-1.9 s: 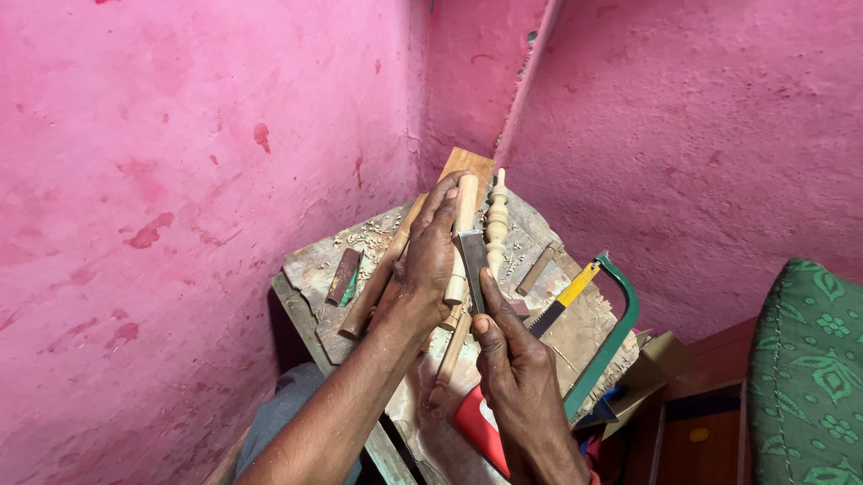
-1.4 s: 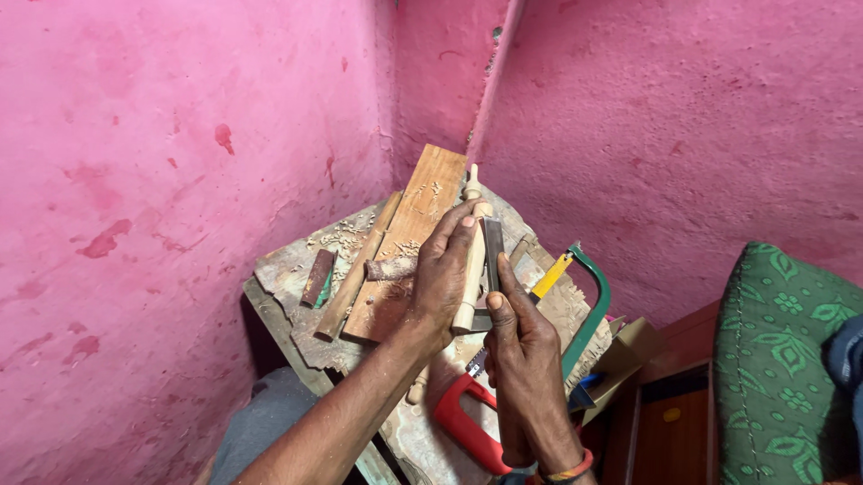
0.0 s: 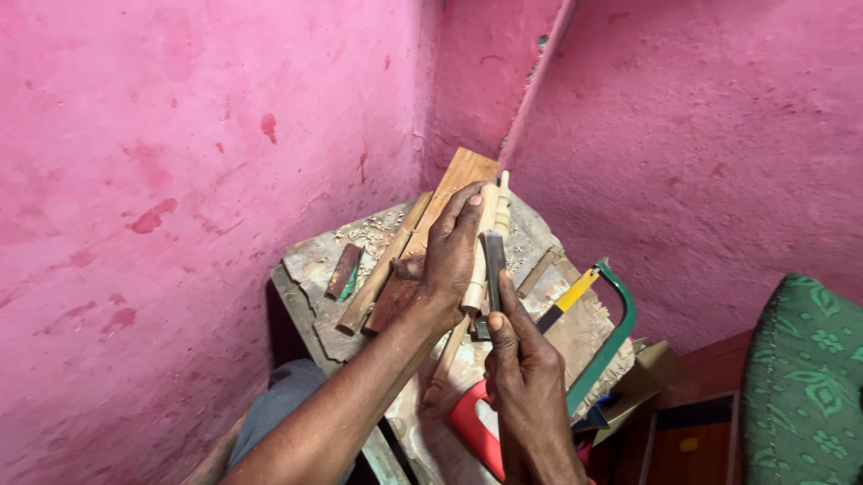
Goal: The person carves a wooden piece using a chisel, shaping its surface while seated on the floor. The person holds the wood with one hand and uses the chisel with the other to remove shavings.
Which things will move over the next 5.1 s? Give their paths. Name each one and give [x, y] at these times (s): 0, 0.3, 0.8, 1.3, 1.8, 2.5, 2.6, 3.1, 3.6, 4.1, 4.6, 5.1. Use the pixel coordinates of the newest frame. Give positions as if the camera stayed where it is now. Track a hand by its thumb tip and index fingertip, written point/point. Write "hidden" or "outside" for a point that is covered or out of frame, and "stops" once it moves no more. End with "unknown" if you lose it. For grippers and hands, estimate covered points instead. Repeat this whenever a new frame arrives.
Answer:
pale cylindrical wooden piece: [481, 248] [502, 273] [505, 275] [505, 275] [458, 217] [501, 275] [507, 277] [504, 275] [500, 285] [458, 224] [465, 235] [501, 283]
flat chisel with wooden handle: [496, 283] [521, 276] [525, 275] [613, 264] [468, 291] [520, 273] [526, 275] [522, 274] [624, 261] [467, 293] [475, 294] [521, 279]
left hand: [477, 198]/[493, 185] [501, 223]/[514, 212] [500, 227]/[515, 222] [501, 230]/[519, 229] [449, 176]/[464, 162] [493, 219]/[510, 206] [506, 225]/[524, 214] [505, 228]/[520, 214] [499, 247]/[518, 233] [453, 183]/[467, 169] [456, 197]/[469, 184] [499, 230]/[513, 220]
right hand: [493, 318]/[505, 282] [519, 308]/[529, 274] [522, 310]/[534, 283] [615, 287]/[623, 254] [465, 329]/[480, 284] [512, 305]/[524, 271] [524, 302]/[534, 269] [517, 311]/[529, 277] [618, 288]/[630, 256] [464, 332]/[480, 286] [474, 330]/[487, 285] [519, 306]/[526, 272]

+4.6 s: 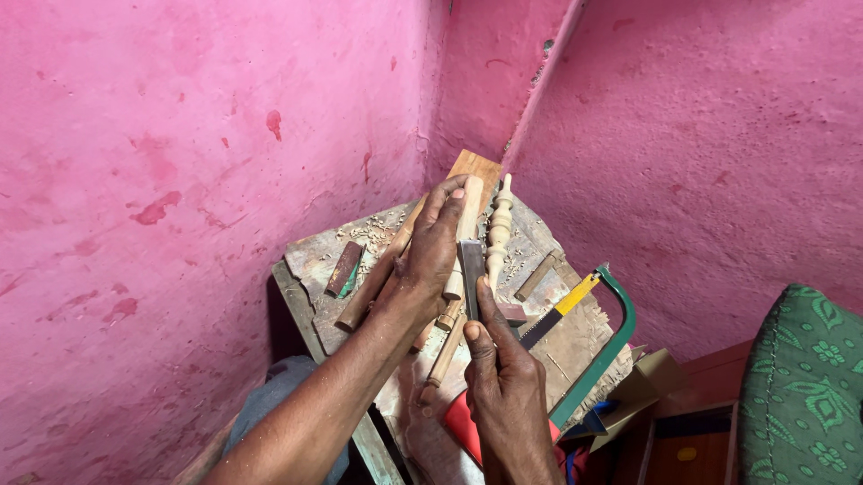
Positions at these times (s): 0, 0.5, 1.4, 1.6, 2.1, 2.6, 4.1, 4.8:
pale cylindrical wooden piece: [465, 233] [500, 281] [503, 292] [485, 251] [460, 231] [481, 260] [491, 280] [526, 323]
flat chisel with wooden handle: [473, 291] [520, 278] [628, 248] [544, 272] [470, 287] [497, 284] [505, 281] [694, 260]
left hand: [458, 194]/[471, 182] [500, 228]/[514, 220] [513, 252]/[531, 244] [481, 213]/[501, 206] [456, 184]/[470, 181] [479, 216]/[496, 213] [489, 228]/[504, 228] [519, 258]/[530, 259]
right hand: [471, 327]/[486, 283] [516, 305]/[525, 271] [621, 281]/[638, 247] [539, 305]/[548, 268] [465, 317]/[481, 279] [496, 314]/[507, 275] [503, 309]/[512, 276] [675, 267]/[682, 249]

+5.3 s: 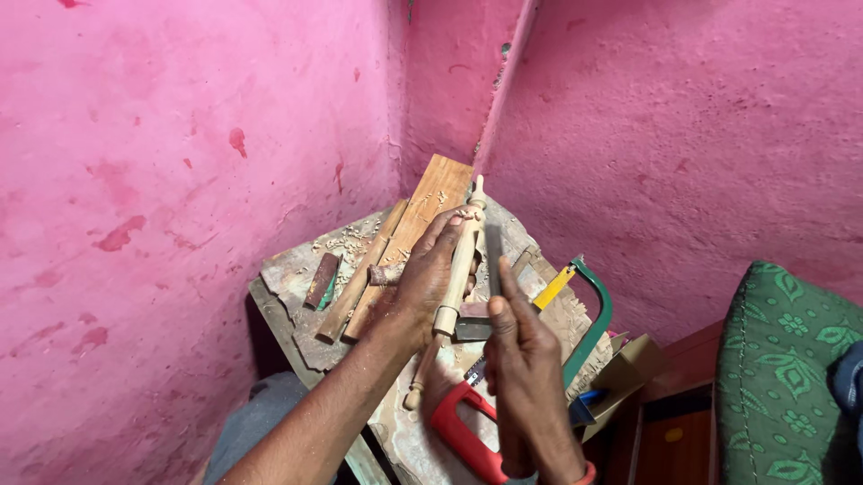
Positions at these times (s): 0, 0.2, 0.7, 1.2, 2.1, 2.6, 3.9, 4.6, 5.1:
pale cylindrical wooden piece: [460, 269] [462, 272] [467, 282] [463, 286] [472, 280] [424, 236] [440, 267] [412, 240] [414, 240]
flat chisel with wooden handle: [495, 273] [481, 278] [480, 280] [476, 283] [582, 256] [434, 299] [455, 280] [425, 297] [421, 305]
left hand: [457, 220]/[478, 214] [462, 221]/[481, 215] [464, 229]/[482, 223] [463, 233]/[476, 229] [471, 231]/[491, 226] [418, 189]/[431, 181] [438, 222]/[450, 221] [409, 199]/[423, 196] [402, 194]/[417, 198]
right hand: [495, 307]/[504, 265] [478, 311]/[490, 274] [479, 309]/[489, 273] [470, 309]/[484, 275] [567, 286]/[590, 250] [435, 336]/[449, 294] [458, 311]/[468, 277] [428, 326]/[443, 289] [424, 341]/[436, 300]

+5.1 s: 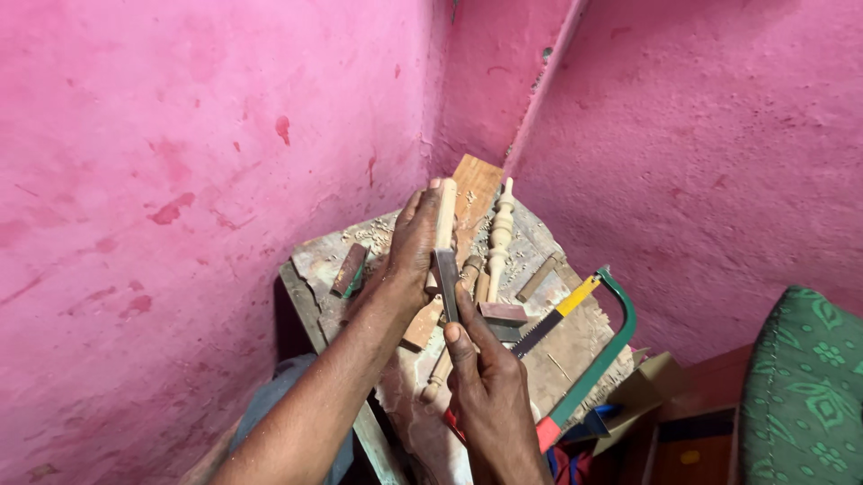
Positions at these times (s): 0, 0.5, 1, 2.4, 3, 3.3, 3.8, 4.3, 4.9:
pale cylindrical wooden piece: [444, 232] [459, 240] [449, 234] [449, 232] [515, 321] [495, 288] [457, 240] [463, 259] [484, 272]
flat chisel with wooden handle: [449, 296] [469, 287] [461, 288] [459, 291] [537, 274] [513, 281] [468, 293] [478, 291] [541, 277]
left hand: [436, 184]/[450, 190] [454, 199]/[469, 194] [440, 193]/[456, 198] [441, 192]/[457, 186] [516, 265]/[535, 260] [492, 239]/[511, 237] [452, 197]/[468, 188] [454, 207]/[469, 197] [475, 220]/[493, 215]
right hand: [451, 332]/[464, 292] [463, 318]/[477, 283] [461, 323]/[471, 288] [456, 321]/[470, 288] [527, 296]/[535, 270] [506, 305]/[520, 277] [463, 319]/[478, 286] [474, 319]/[483, 289] [540, 305]/[547, 272]

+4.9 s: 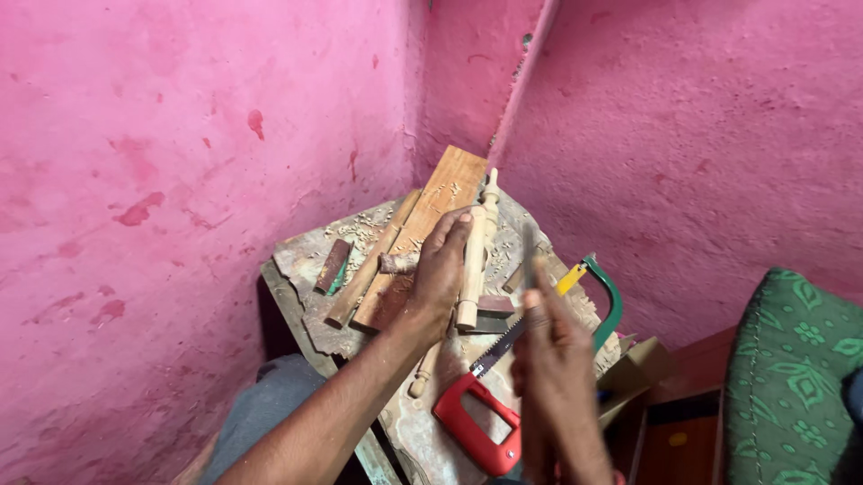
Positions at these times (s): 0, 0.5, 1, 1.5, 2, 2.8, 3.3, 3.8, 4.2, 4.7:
pale cylindrical wooden piece: [473, 267] [454, 253] [461, 264] [474, 275] [437, 238] [452, 256] [474, 283] [436, 231] [443, 245] [455, 263]
flat chisel with wooden handle: [530, 271] [469, 286] [476, 280] [491, 276] [449, 296] [465, 287] [551, 268] [449, 297] [458, 292] [470, 287]
left hand: [463, 215]/[482, 209] [449, 202]/[465, 196] [457, 215]/[471, 210] [473, 229]/[492, 225] [429, 197]/[447, 197] [446, 212]/[461, 202] [474, 237]/[493, 237] [428, 183]/[443, 180] [436, 200]/[452, 196] [446, 211]/[461, 206]
right hand: [530, 300]/[537, 266] [462, 312]/[477, 280] [476, 309]/[485, 280] [490, 304]/[497, 277] [444, 325]/[460, 292] [463, 318]/[476, 281] [547, 294]/[554, 265] [448, 324]/[459, 295] [456, 321]/[467, 294] [469, 317]/[476, 291]

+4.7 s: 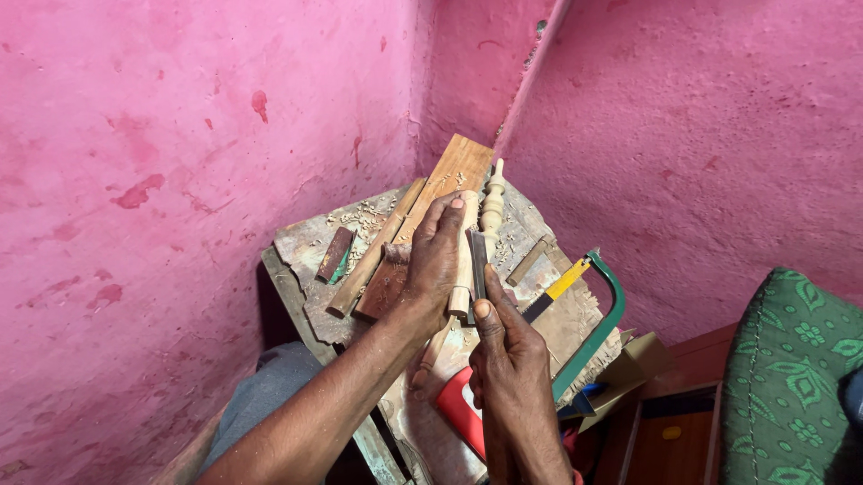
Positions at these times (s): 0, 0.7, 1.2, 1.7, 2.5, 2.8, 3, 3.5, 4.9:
pale cylindrical wooden piece: [464, 253] [477, 252] [454, 224] [477, 262] [479, 253] [476, 246] [479, 247] [472, 244] [502, 248]
flat chisel with wooden handle: [480, 278] [546, 266] [461, 286] [497, 273] [543, 270] [507, 281] [493, 285] [483, 286] [511, 280]
left hand: [456, 200]/[472, 196] [478, 205]/[497, 208] [447, 176]/[463, 169] [489, 216]/[512, 216] [484, 206]/[502, 204] [482, 199]/[498, 192] [483, 203]/[498, 197] [476, 200]/[486, 196] [498, 209]/[507, 198]
right hand: [479, 308]/[485, 282] [547, 297]/[555, 253] [457, 316]/[473, 275] [517, 289]/[513, 274] [545, 293]/[529, 282] [506, 307]/[517, 269] [493, 311]/[498, 276] [484, 311]/[490, 276] [510, 303]/[515, 273]

